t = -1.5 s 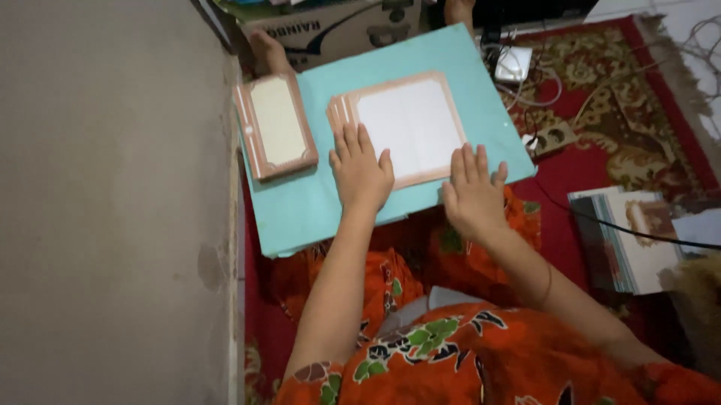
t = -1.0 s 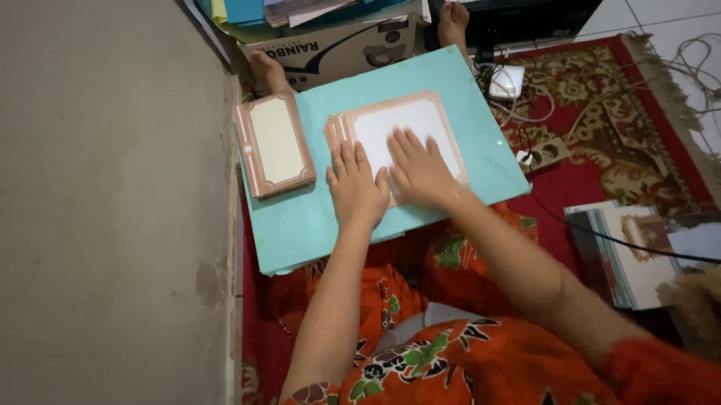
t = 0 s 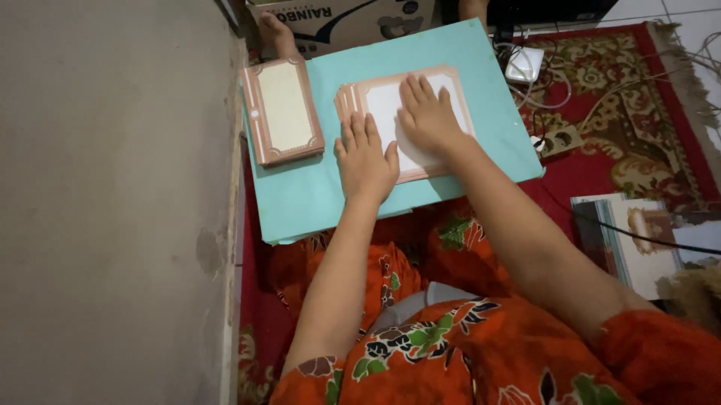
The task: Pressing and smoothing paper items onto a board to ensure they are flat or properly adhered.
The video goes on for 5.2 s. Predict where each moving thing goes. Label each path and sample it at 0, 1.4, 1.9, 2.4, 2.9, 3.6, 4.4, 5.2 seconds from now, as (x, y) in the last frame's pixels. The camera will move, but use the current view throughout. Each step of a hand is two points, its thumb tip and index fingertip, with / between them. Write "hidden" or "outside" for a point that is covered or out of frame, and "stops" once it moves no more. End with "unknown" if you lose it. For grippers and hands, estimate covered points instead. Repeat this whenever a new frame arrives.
right hand: (403, 115)/(405, 87) (398, 124)/(401, 99) (398, 114)/(401, 86) (426, 168)/(435, 139) (411, 170)/(410, 139) (404, 140)/(407, 114) (415, 157)/(422, 130) (396, 114)/(400, 91)

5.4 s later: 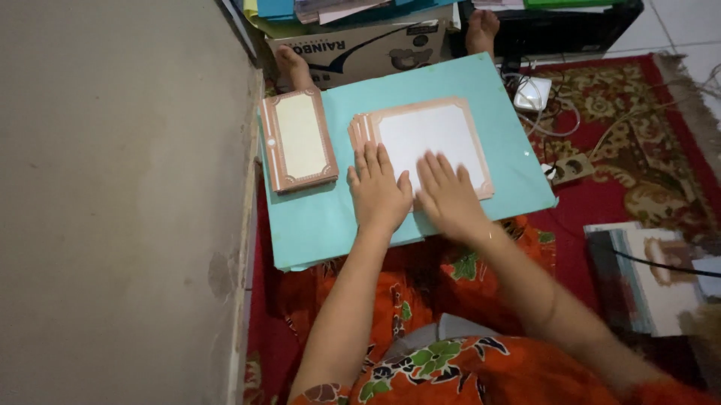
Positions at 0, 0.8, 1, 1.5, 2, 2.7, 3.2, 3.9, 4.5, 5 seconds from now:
left hand: (406, 173)/(381, 149) (403, 172)/(377, 146) (420, 182)/(399, 149) (439, 170)/(432, 133) (429, 158)/(417, 124) (436, 193)/(429, 155) (423, 218)/(402, 184) (434, 163)/(422, 130) (433, 151)/(422, 120) (407, 220)/(389, 185)
right hand: (418, 191)/(420, 163) (451, 180)/(459, 152) (454, 173)/(467, 141) stops

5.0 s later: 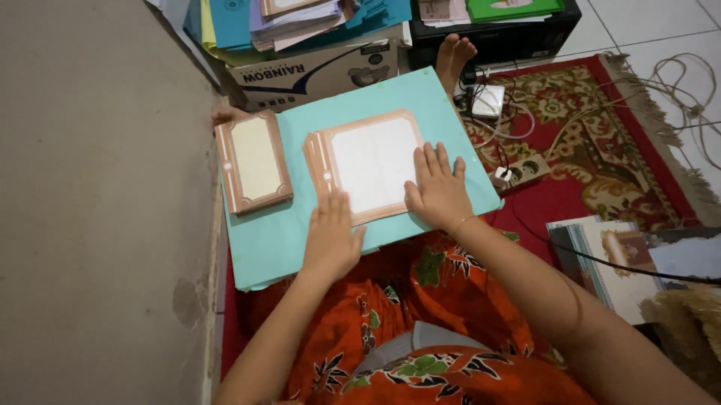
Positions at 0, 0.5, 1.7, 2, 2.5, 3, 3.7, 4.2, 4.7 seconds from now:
left hand: (366, 228)/(348, 196) (387, 159)/(373, 131) (395, 173)/(383, 142) (362, 232)/(342, 198) (390, 165)/(372, 137) (384, 163)/(369, 135) (396, 201)/(388, 168) (395, 203)/(383, 172) (401, 208)/(392, 175)

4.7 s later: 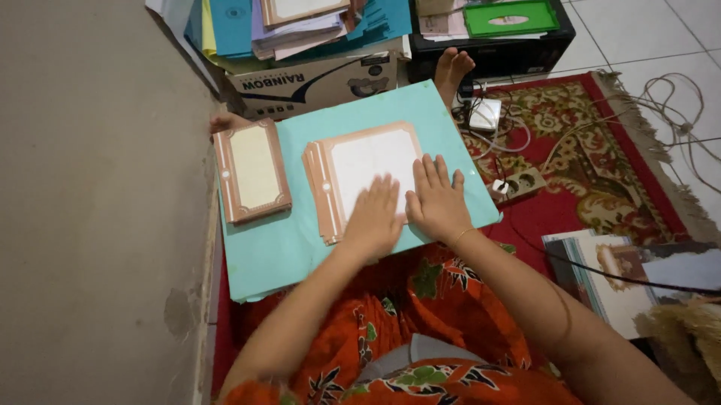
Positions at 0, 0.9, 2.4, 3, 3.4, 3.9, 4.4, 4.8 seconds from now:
folding card with peach border: (252, 168) (252, 168) (252, 168) (252, 168) (252, 168) (257, 187) (327, 215) (383, 179)
left hand: (402, 213)/(393, 179) (393, 168)/(377, 140) (393, 198)/(383, 165) (404, 194)/(394, 163) (358, 233)/(340, 203) (252, 208)/(212, 211) (329, 253)/(318, 236) (353, 213)/(343, 195)
right hand: (409, 190)/(417, 162) (409, 189)/(417, 161) (411, 189)/(417, 161) (412, 187)/(418, 160) (411, 187)/(418, 160) (410, 187)/(421, 155) (349, 269)/(351, 209) (422, 199)/(445, 160)

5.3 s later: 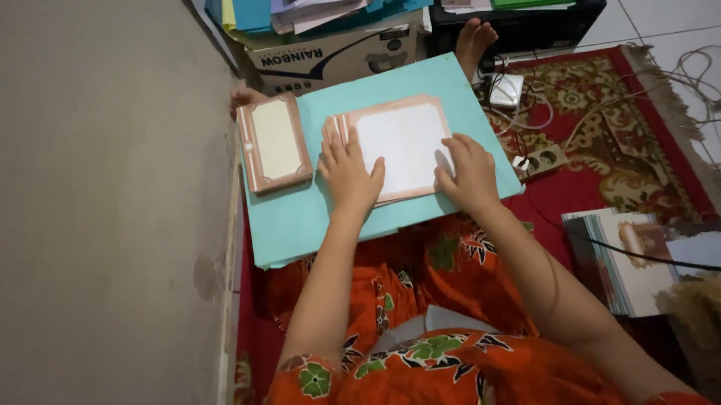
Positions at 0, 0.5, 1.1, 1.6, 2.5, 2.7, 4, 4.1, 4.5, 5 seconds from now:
right hand: (437, 169)/(441, 139) (384, 149)/(388, 122) (388, 153)/(386, 128) (383, 136)/(384, 113) (396, 167)/(394, 141) (403, 196)/(399, 168) (439, 179)/(445, 151) (424, 179)/(429, 149) (390, 149)/(391, 122) (386, 133)/(388, 109)

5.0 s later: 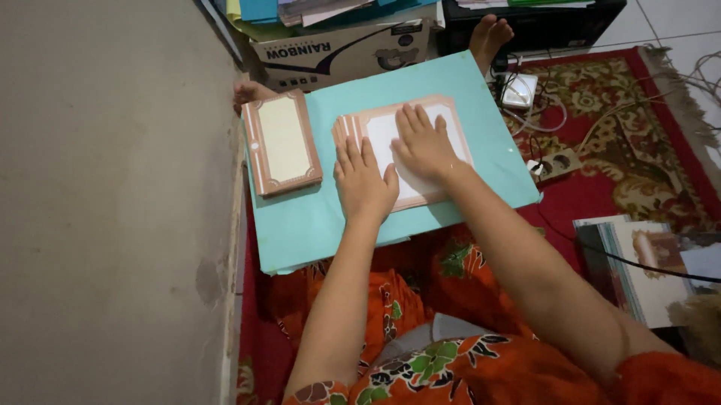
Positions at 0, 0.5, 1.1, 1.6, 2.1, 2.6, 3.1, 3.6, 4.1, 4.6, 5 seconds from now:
left hand: (390, 166)/(365, 142) (391, 168)/(366, 144) (390, 167)/(365, 141) (387, 165)/(365, 142) (387, 165)/(363, 142) (389, 164)/(365, 141) (393, 165)/(365, 140) (418, 140)/(411, 111) (417, 153)/(415, 121) (423, 161)/(420, 126) (407, 227)/(410, 189)
right hand: (396, 143)/(400, 118) (396, 140)/(399, 114) (448, 201)/(461, 172) (400, 152)/(404, 125) (398, 141)/(401, 116) (398, 134)/(402, 109) (450, 170)/(454, 141) stops

